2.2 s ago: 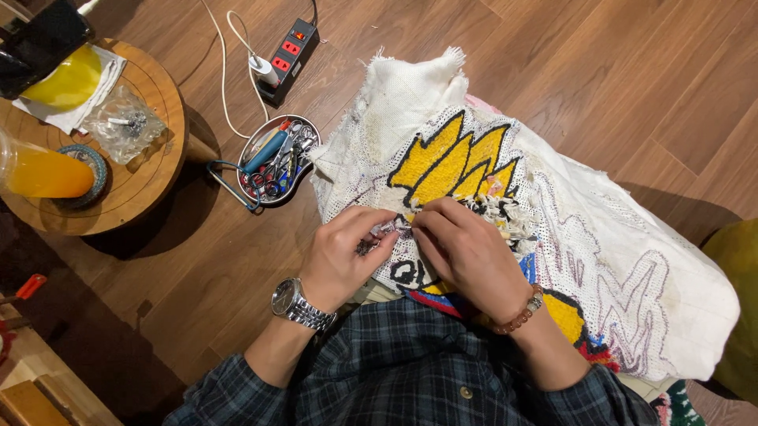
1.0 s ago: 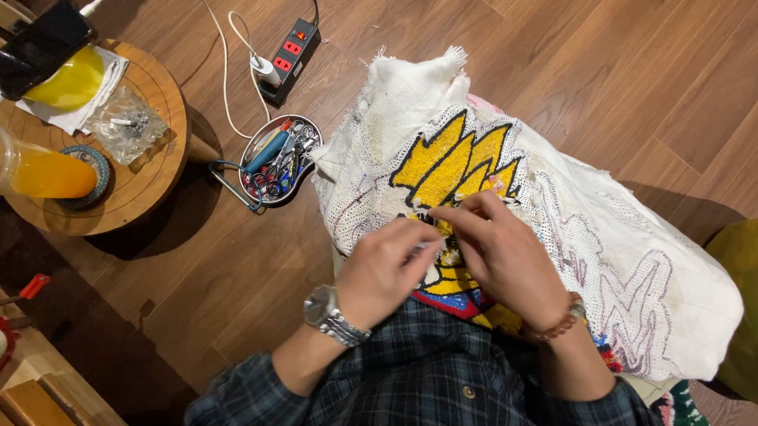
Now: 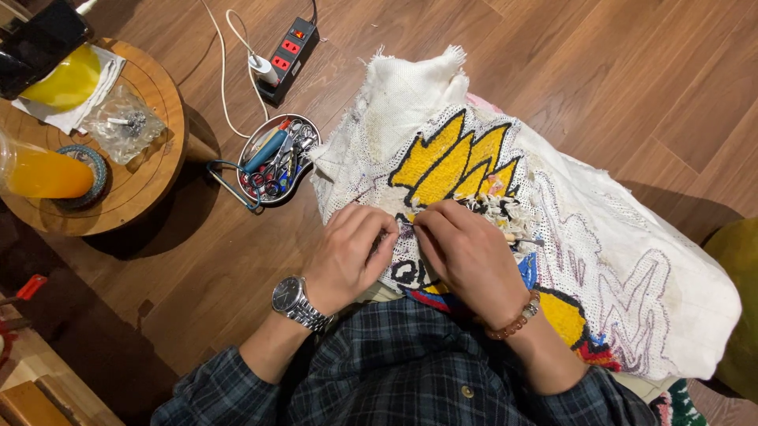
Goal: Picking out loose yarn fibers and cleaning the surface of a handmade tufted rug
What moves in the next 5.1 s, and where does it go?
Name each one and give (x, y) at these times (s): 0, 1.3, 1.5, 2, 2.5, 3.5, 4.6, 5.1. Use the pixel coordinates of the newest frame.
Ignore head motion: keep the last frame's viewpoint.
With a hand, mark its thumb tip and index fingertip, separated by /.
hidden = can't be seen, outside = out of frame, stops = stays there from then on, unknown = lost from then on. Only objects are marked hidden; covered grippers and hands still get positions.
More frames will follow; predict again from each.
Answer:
left hand: (394, 236)/(395, 231) (412, 248)/(392, 208) stops

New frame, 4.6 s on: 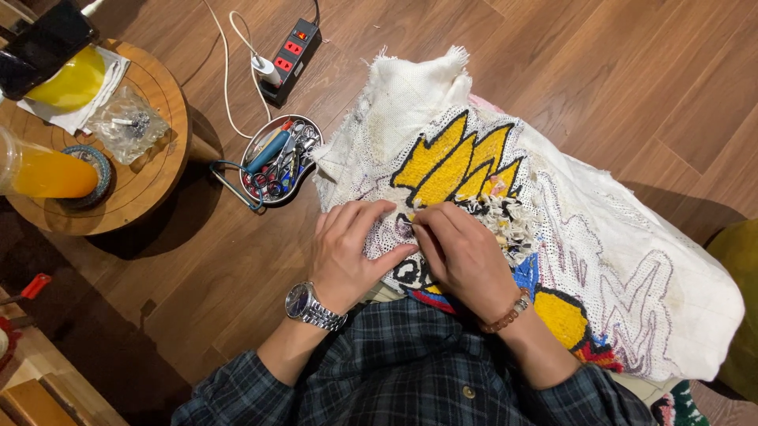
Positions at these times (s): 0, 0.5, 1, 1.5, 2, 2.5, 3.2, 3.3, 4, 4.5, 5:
left hand: (417, 247)/(395, 204) (417, 247)/(395, 204) (417, 248)/(394, 204) (400, 236)/(399, 211) (394, 219)/(397, 220) (408, 233)/(410, 230) (422, 245)/(402, 192) stops
right hand: (415, 226)/(416, 226) (415, 224)/(413, 221) (413, 227)/(415, 226) (418, 228)/(416, 227) (424, 230)/(421, 225) (441, 220)/(435, 214) (424, 229)/(422, 228) stops

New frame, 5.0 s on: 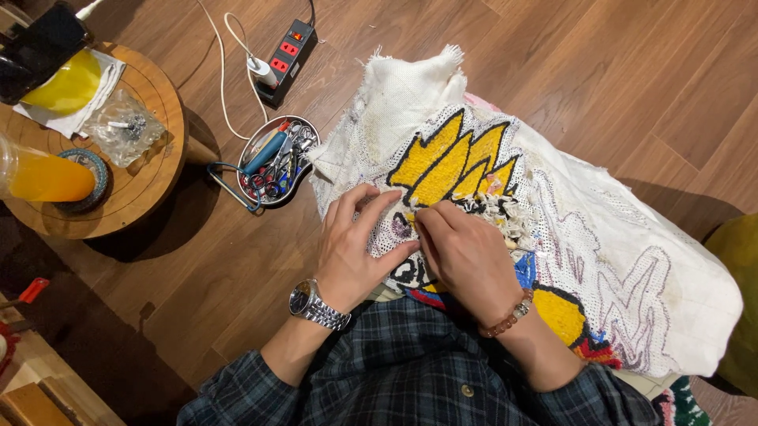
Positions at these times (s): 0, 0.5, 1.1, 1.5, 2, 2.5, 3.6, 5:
left hand: (421, 244)/(398, 193) (419, 245)/(398, 194) (403, 229)/(403, 214) (385, 205)/(388, 205) (420, 251)/(397, 210) (419, 249)/(399, 205) (403, 227)/(402, 207) (383, 216)/(382, 211)
right hand: (421, 230)/(416, 223) (425, 229)/(417, 223) (431, 228)/(425, 221) (438, 223)/(430, 217) (427, 228)/(423, 222) (425, 229)/(420, 221) (421, 220)/(418, 216) (418, 216)/(417, 215)

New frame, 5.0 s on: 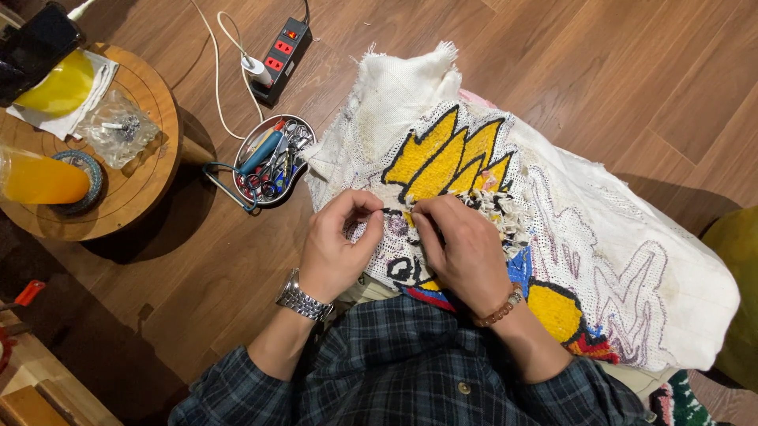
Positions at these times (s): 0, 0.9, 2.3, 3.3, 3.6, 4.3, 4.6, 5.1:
left hand: (380, 215)/(379, 210) (397, 225)/(397, 198) (405, 239)/(388, 203) (403, 237)/(390, 205) (402, 235)/(389, 204) (401, 236)/(392, 210) stops

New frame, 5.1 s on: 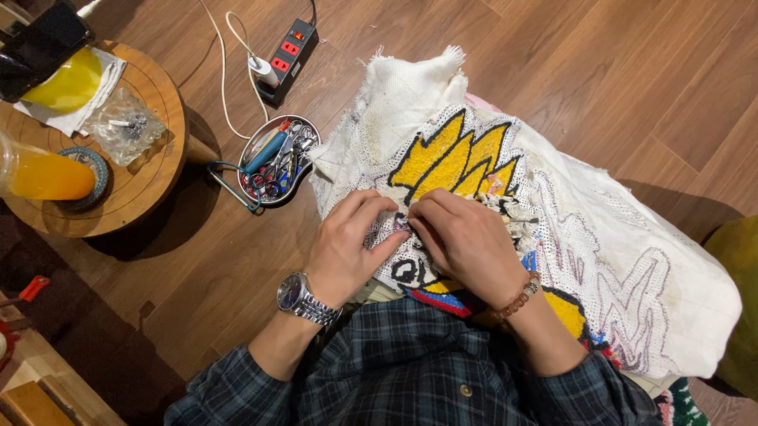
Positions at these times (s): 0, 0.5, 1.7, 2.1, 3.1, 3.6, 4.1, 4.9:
small white yarn strand: hidden hidden (405, 219) (396, 210) (381, 212) (425, 250) hidden hidden
left hand: (404, 234)/(396, 209) (404, 234)/(396, 209) (400, 228)/(398, 218) (389, 210)/(390, 210) (386, 209)/(390, 208) (421, 249)/(427, 244) (413, 240)/(400, 211) (406, 233)/(394, 202)

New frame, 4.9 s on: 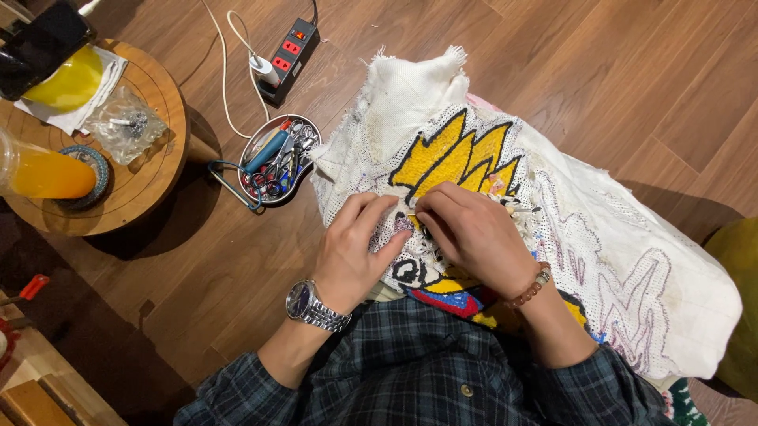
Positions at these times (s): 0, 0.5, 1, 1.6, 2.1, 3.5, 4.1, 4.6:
left hand: (408, 233)/(396, 202) (409, 234)/(396, 202) (410, 233)/(396, 199) (411, 235)/(397, 199) (411, 235)/(396, 200) (399, 211)/(400, 213) (389, 204)/(392, 208) (389, 215)/(404, 208)

